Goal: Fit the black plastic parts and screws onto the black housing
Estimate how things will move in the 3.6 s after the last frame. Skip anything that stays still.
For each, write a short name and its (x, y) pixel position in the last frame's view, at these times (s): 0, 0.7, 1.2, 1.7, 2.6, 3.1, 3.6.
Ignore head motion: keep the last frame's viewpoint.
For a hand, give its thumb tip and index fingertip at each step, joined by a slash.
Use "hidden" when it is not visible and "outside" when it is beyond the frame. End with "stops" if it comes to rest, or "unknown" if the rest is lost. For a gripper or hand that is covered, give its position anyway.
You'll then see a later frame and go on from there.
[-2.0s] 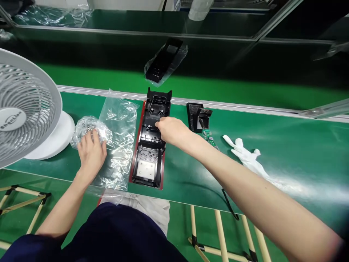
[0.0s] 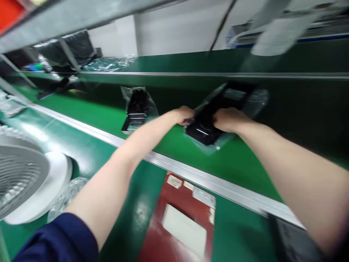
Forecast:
black plastic housing: (217, 111) (209, 173) outside hidden hidden outside outside
clear plastic bag: (221, 135) (125, 198) outside stops
left hand: (199, 108)/(192, 117) (129, 170)/(128, 178) outside unknown
right hand: (215, 123)/(211, 125) (224, 195)/(210, 189) outside unknown

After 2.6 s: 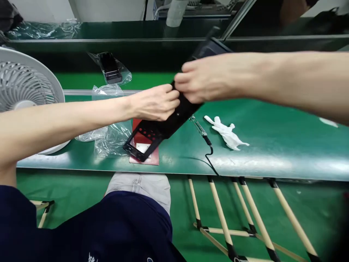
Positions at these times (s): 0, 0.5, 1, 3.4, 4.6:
black plastic housing: (174, 113) (148, 117) (146, 120) (149, 119) (149, 119)
left hand: (171, 106)/(163, 113) (145, 109)/(143, 112) (141, 114)/(139, 116) (95, 128)/(93, 127) (137, 140)/(137, 140)
right hand: (193, 91)/(198, 86) (159, 96)/(158, 98) (156, 105)/(159, 107) (100, 121)/(98, 119) (161, 135)/(160, 134)

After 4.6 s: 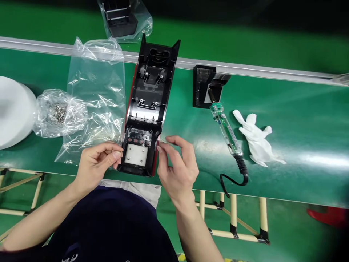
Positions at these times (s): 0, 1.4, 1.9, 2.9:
small metal screws: (121, 153) (120, 146) (126, 151) (140, 125)
left hand: (120, 152)/(122, 150) (120, 143)/(123, 145) (126, 150)/(126, 146) (136, 125)/(143, 124)
right hand: (163, 145)/(161, 145) (152, 151)/(153, 154) (163, 160)/(164, 163) (179, 152)/(180, 154)

